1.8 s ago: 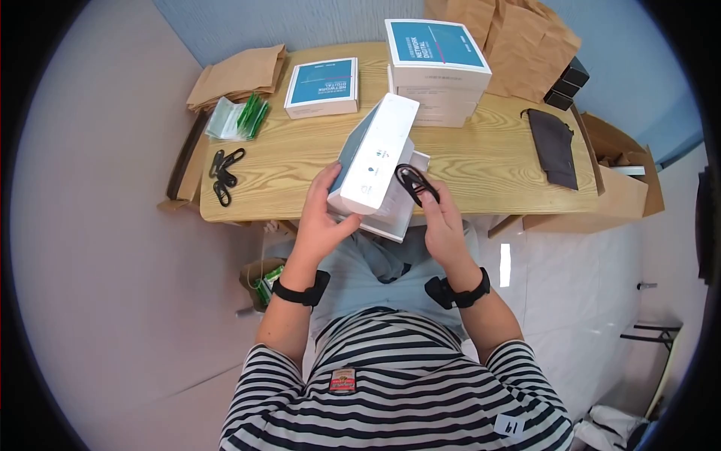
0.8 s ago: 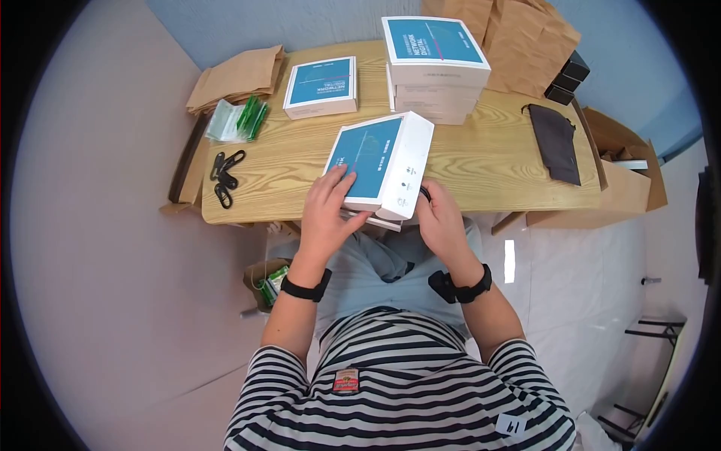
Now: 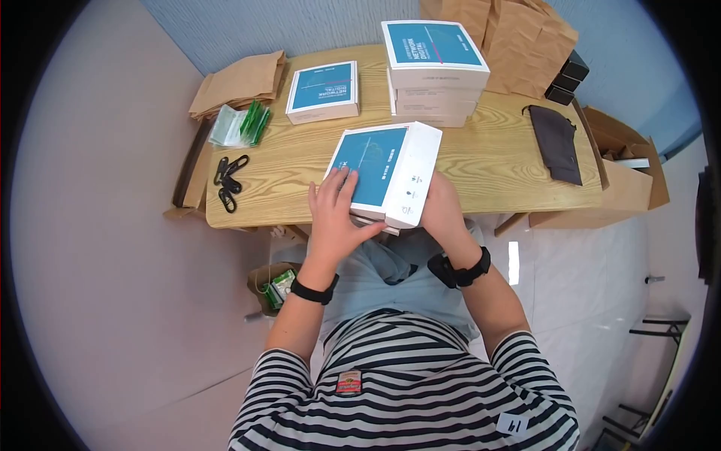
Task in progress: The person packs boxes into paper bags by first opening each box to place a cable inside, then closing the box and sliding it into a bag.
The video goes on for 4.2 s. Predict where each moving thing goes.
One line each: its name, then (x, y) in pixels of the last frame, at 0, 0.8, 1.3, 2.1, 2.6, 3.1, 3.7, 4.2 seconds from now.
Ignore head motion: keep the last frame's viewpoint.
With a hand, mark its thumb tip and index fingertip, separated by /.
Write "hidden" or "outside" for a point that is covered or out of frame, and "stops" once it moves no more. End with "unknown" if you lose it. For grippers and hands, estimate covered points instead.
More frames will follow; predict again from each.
white and teal cardboard box: (382, 175) (377, 166) (381, 172) (358, 194) (369, 196) (370, 201) (365, 201) (364, 189)
left hand: (377, 221)/(354, 173) (362, 203)/(336, 167) (351, 202)/(324, 173) (309, 193)/(314, 181) (315, 203)/(322, 185) (315, 207)/(323, 187) (314, 209)/(325, 186) (308, 201)/(331, 174)
right hand: (406, 183)/(407, 175) (402, 211)/(408, 197) (426, 197)/(414, 197) (407, 244)/(416, 207) (433, 215)/(446, 185) (440, 208)/(435, 199) (427, 193)/(420, 177) (403, 235)/(421, 192)

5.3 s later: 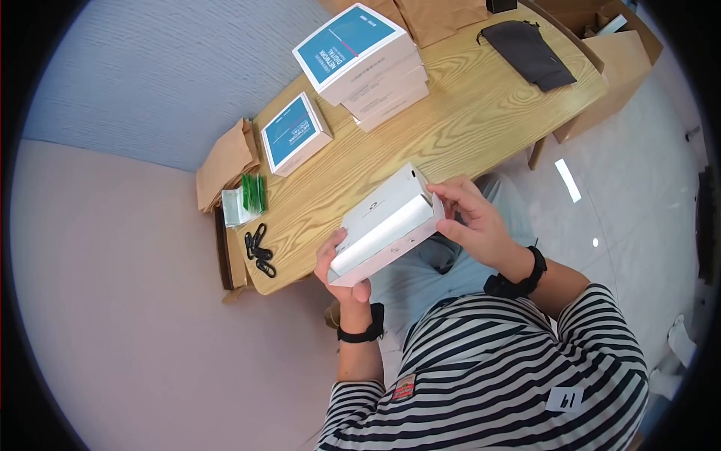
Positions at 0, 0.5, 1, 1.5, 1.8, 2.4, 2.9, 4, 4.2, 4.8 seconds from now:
white and teal cardboard box: (385, 228) (385, 231) (387, 232) (384, 228) (384, 225) (385, 216) (384, 185) (347, 29) (344, 31) (340, 33)
left hand: (368, 300)/(328, 245) (343, 301)/(328, 237) (339, 301)/(329, 235) (327, 288)/(330, 235) (332, 267)/(330, 237) (319, 252)/(331, 224) (358, 222)/(348, 206) (333, 199)/(334, 200) stops
right hand: (437, 226)/(428, 190) (450, 236)/(426, 198) (454, 247)/(429, 208) (436, 228)/(427, 183) (427, 212)/(423, 190) (422, 219)/(414, 170) (420, 198)/(415, 169) (403, 2)/(390, 17) (400, 10)/(405, 10) (379, 131)/(375, 100)

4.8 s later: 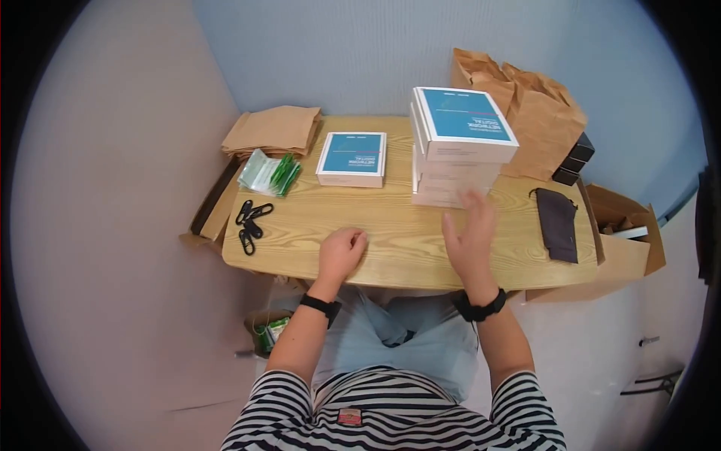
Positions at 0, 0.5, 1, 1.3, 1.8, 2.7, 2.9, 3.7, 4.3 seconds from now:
white and teal cardboard box: (353, 158) (353, 158) (355, 163) (354, 208) (382, 243) (388, 271) (378, 295) (386, 271) (398, 274)
left hand: (365, 235)/(361, 236) (339, 170)/(315, 164) (386, 182)/(367, 157) (382, 245)/(369, 212) (355, 254)/(352, 243) (340, 274)/(346, 257) (333, 265)/(344, 247) (343, 275)/(343, 260) (354, 279)/(347, 269)
right hand: (446, 217)/(461, 195) (424, 252)/(428, 252) (424, 253)/(429, 251) (424, 253)/(430, 252) (418, 276)/(432, 255) (429, 298)/(424, 278) (432, 292)/(424, 278) (423, 300)/(424, 276) (433, 294)/(436, 274)

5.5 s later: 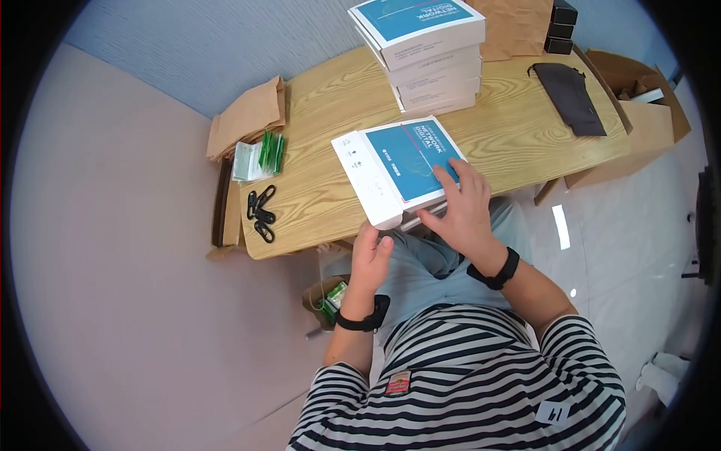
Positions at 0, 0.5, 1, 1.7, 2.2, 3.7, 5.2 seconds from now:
coiled black cable: (265, 231) (265, 231) (265, 231) (265, 231) (265, 231) (407, 150) (400, 167)
left hand: (387, 237)/(385, 210) (402, 232)/(383, 199) (404, 217)/(383, 190) (401, 218)/(396, 203) (365, 213)/(358, 198) (395, 151)/(402, 138) (381, 170)/(364, 145)
right hand: (426, 212)/(440, 167) (430, 209)/(445, 162) (430, 209)/(444, 164) (424, 206)/(443, 159) (452, 177)/(471, 148) (442, 181)/(457, 152) (464, 167)/(461, 130)

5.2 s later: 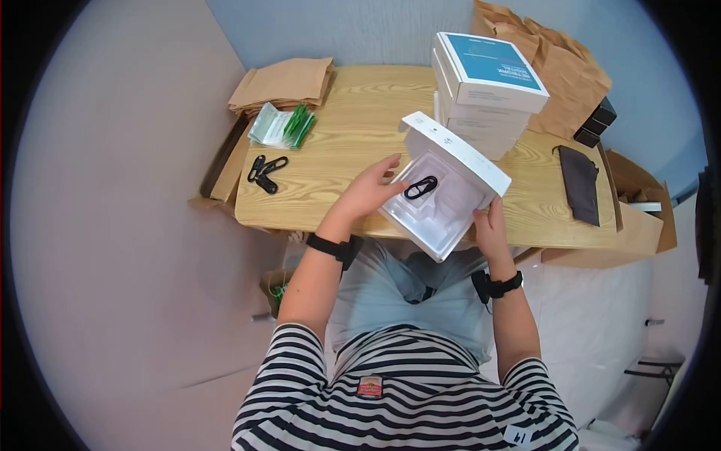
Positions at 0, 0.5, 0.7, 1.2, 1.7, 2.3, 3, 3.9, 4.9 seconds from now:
white and teal cardboard box: (439, 195) (431, 198) (428, 199) (435, 197) (444, 201) (443, 208) (440, 210) (438, 212) (442, 218)
left hand: (405, 184)/(396, 156) (404, 185)/(408, 170) (393, 196)/(395, 180) (361, 194)/(383, 183) (394, 201)/(393, 173) (399, 241)/(392, 203) (395, 254)/(389, 220) (387, 253)/(384, 240) (395, 242)/(380, 210)
right hand: (478, 210)/(487, 178) (482, 207)/(488, 188) (483, 205)/(488, 188) (483, 218)/(481, 202) (498, 213)/(481, 197) (477, 248)/(485, 219) (466, 263)/(480, 232) (468, 262)/(475, 255) (484, 262)/(495, 223)

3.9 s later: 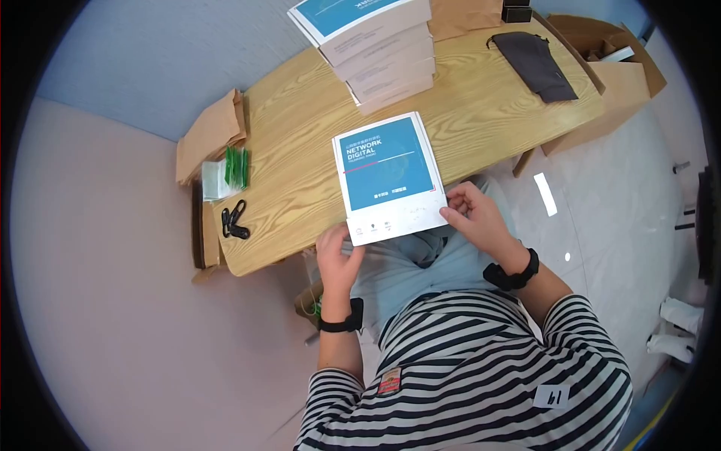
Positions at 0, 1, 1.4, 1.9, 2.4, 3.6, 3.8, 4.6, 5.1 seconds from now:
white and teal cardboard box: (388, 177) (381, 190) (368, 169) (360, 149) (358, 150) (368, 150) stops
left hand: (362, 241)/(353, 230) (351, 235)/(321, 213) (336, 201)/(296, 171) (326, 179)/(297, 151) (325, 167)/(297, 147) (331, 158)/(307, 150) (332, 160)/(308, 150) (330, 155)/(309, 146) (332, 152)/(314, 137)
right hand: (442, 213)/(448, 200) (446, 213)/(441, 164) (430, 165)/(424, 137) (422, 134)/(418, 121) (431, 117)/(416, 107) (429, 115)/(423, 100) (426, 106)/(422, 96) (420, 112)/(420, 99) (414, 99)/(393, 93)

